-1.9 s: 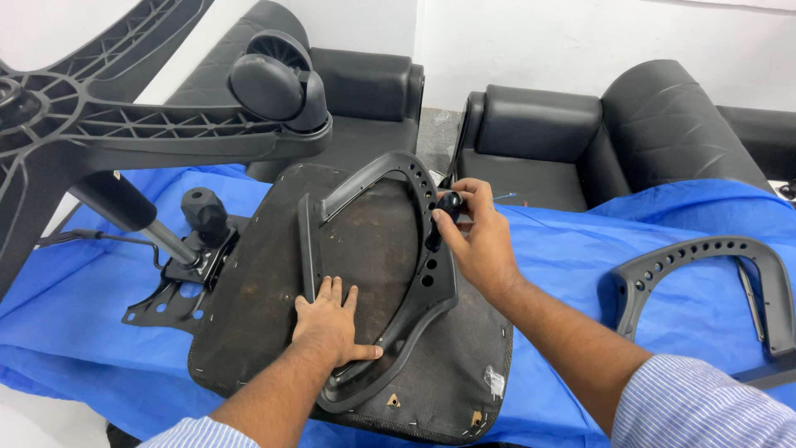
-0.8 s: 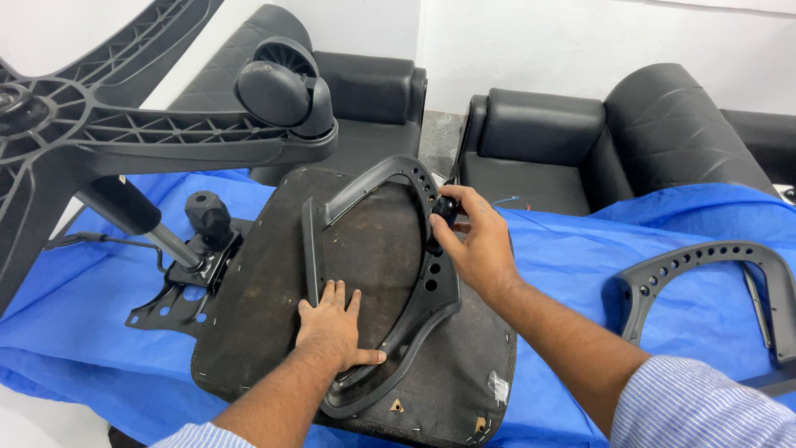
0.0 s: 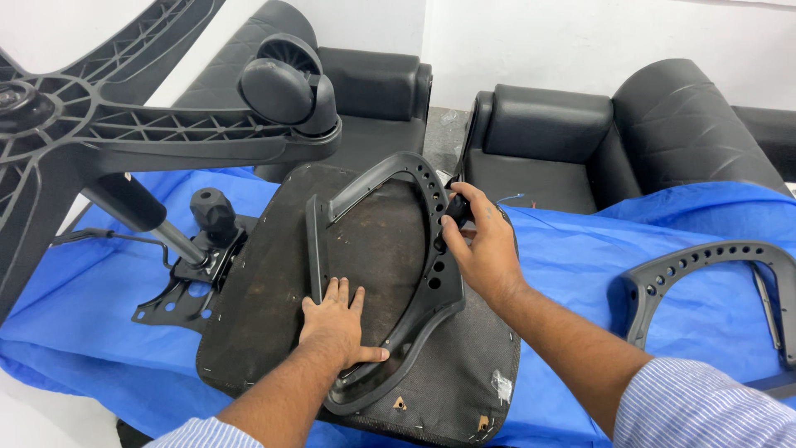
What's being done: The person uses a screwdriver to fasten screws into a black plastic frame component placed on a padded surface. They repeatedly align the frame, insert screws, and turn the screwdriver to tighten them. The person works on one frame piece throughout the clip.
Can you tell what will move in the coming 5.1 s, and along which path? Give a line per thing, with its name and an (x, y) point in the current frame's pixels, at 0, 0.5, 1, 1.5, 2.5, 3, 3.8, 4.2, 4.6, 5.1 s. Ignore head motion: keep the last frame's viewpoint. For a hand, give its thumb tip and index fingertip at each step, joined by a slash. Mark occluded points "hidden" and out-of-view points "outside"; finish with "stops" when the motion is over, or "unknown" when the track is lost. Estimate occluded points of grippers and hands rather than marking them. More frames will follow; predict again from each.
left hand: (388, 360)/(359, 290) (386, 358)/(358, 285) (387, 355)/(359, 285) (393, 352)/(360, 282) (389, 349)/(362, 282) (393, 345)/(366, 278) stops
right hand: (443, 220)/(452, 184) (446, 222)/(452, 190) (438, 221)/(444, 199) (432, 212)/(442, 194) (443, 217)/(445, 204) (443, 214)/(448, 202) (448, 228)/(450, 216) (430, 237)/(433, 225) (436, 216)/(449, 210) (453, 222)/(457, 216)

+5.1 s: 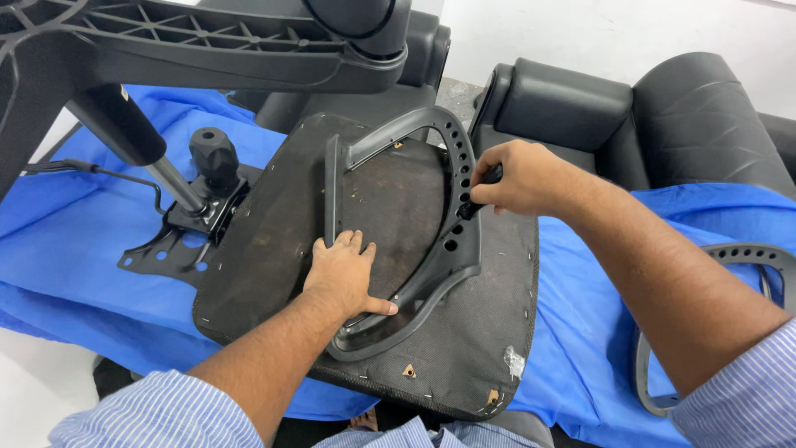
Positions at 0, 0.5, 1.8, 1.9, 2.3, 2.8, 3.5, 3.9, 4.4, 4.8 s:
black-handled screwdriver: (476, 199) (473, 197) (468, 195) (471, 196) (467, 209) (461, 215) (477, 227) (481, 138) (462, 213) (467, 221)
left hand: (395, 316)/(368, 246) (397, 314)/(369, 245) (397, 314)/(369, 243) (398, 314)/(369, 243) (394, 315)/(369, 242) (392, 318)/(367, 244) (391, 317)/(368, 242) (392, 313)/(369, 237) (390, 300)/(370, 244) (389, 305)/(371, 245)
right hand: (479, 195)/(481, 189) (472, 184)/(486, 182) (474, 201)/(473, 185) (477, 202)/(477, 187) (469, 217)/(469, 199) (461, 216)/(458, 189) (473, 224)/(479, 210) (481, 127)/(492, 113) (454, 212)/(459, 190) (458, 219)/(471, 203)

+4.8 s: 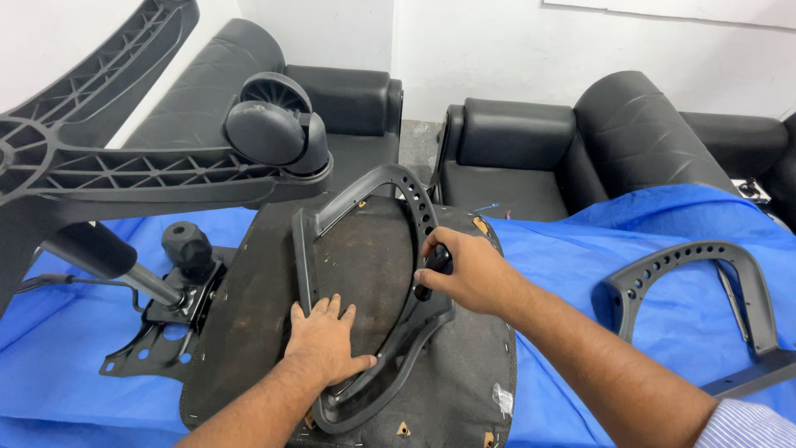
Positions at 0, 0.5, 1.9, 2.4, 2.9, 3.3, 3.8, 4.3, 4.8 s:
black plastic armrest frame with holes: (424, 295) (427, 288) (421, 292) (425, 287) (423, 285) (423, 283) (425, 284) (403, 307) (401, 311)
black-handled screwdriver: (429, 276) (419, 260) (428, 262) (411, 284) (434, 231) (440, 237) (436, 241) (406, 267) (389, 265)
left hand: (374, 364)/(349, 305) (376, 368)/(351, 306) (370, 373)/(348, 310) (375, 368)/(370, 358) (386, 358)/(383, 336) (404, 319)/(395, 299) (451, 311)/(402, 291) (395, 380)/(373, 312) (426, 368)/(374, 316)
right hand: (420, 277)/(431, 258) (409, 265)/(419, 244) (433, 266)/(432, 241) (419, 285)/(415, 262) (440, 235)/(441, 216) (442, 241)/(444, 222) (442, 248)/(437, 224) (407, 273)/(403, 251) (387, 272)/(377, 240)

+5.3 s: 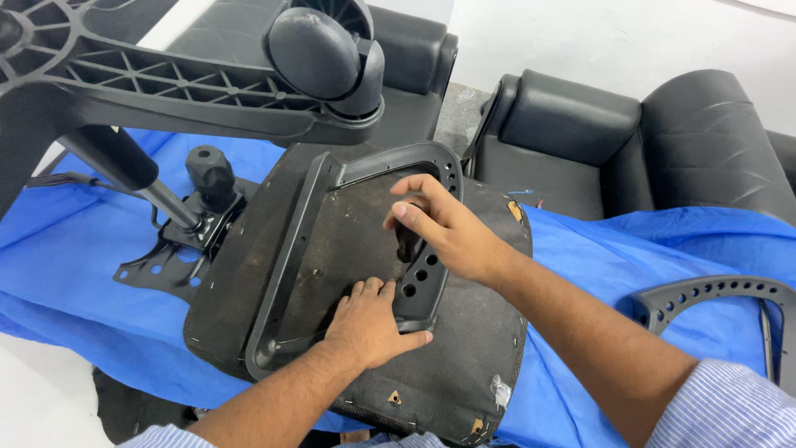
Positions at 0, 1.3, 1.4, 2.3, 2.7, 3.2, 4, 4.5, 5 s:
black plastic armrest frame with holes: (415, 283) (419, 284) (419, 284) (420, 284) (418, 288) (419, 307) (413, 314) stops
black-handled screwdriver: (408, 240) (410, 234) (410, 235) (410, 237) (410, 245) (419, 253) (414, 257) (407, 250) (405, 255)
left hand: (427, 340)/(384, 284) (431, 340)/(389, 281) (430, 340)/(390, 282) (431, 340)/(390, 283) (403, 347)/(389, 285) (394, 371)/(391, 299) (403, 385)/(385, 307) (413, 381)/(393, 304) (411, 381)/(391, 305)
right hand: (401, 207)/(391, 204) (407, 193)/(393, 205) (405, 194)/(397, 204) (396, 208)/(395, 212) (388, 226)/(389, 229) (400, 221)/(395, 231) (404, 213)/(396, 225) (402, 203)/(383, 226) (403, 207)/(382, 229)

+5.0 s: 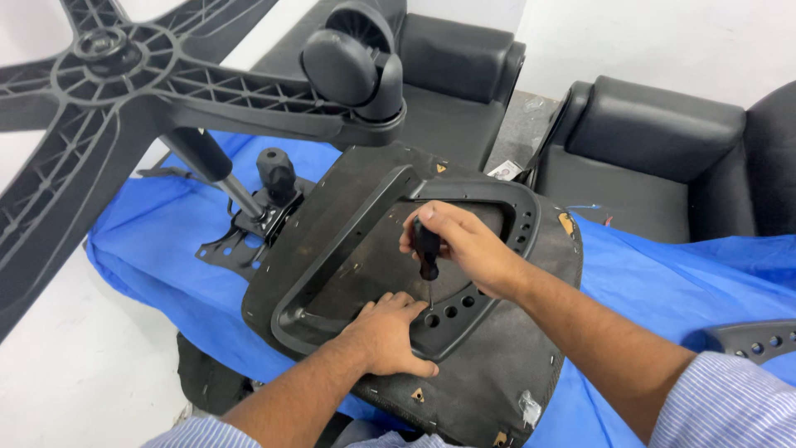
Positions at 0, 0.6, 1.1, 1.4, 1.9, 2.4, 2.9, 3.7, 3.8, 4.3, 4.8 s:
black-handled screwdriver: (428, 255) (426, 258) (425, 266) stops
right hand: (427, 210)/(408, 229) (426, 208)/(413, 231) (420, 223)/(412, 243) (431, 214)/(412, 238) (430, 223)/(409, 249) (432, 225)/(412, 247) (423, 233)/(407, 252) (422, 227)/(411, 237) stops

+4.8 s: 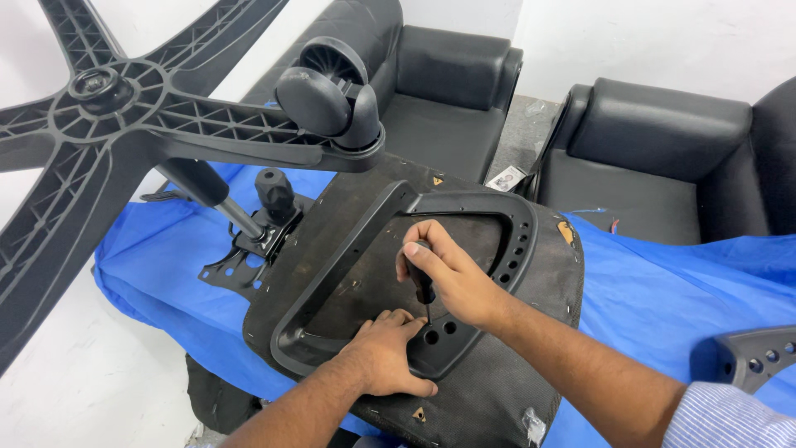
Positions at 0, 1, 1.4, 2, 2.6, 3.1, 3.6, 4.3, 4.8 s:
black plastic armrest frame with holes: (440, 332) (440, 328) (442, 343) (435, 350) (427, 336) stops
black-handled screwdriver: (423, 283) (427, 277) (414, 275) (436, 282) (447, 274) (435, 265) (433, 265) (430, 264) (424, 258)
left hand: (430, 395)/(417, 319) (425, 390)/(420, 317) (420, 389)/(414, 324) (394, 393)/(418, 330) (387, 377)/(412, 316) stops
right hand: (411, 245)/(403, 252) (411, 263)/(419, 256) (393, 276)/(409, 259) (417, 261)/(432, 257) (446, 254)/(448, 237) (426, 243)/(426, 219) (422, 248)/(422, 223) (416, 252)/(416, 219) (416, 255)/(413, 212)

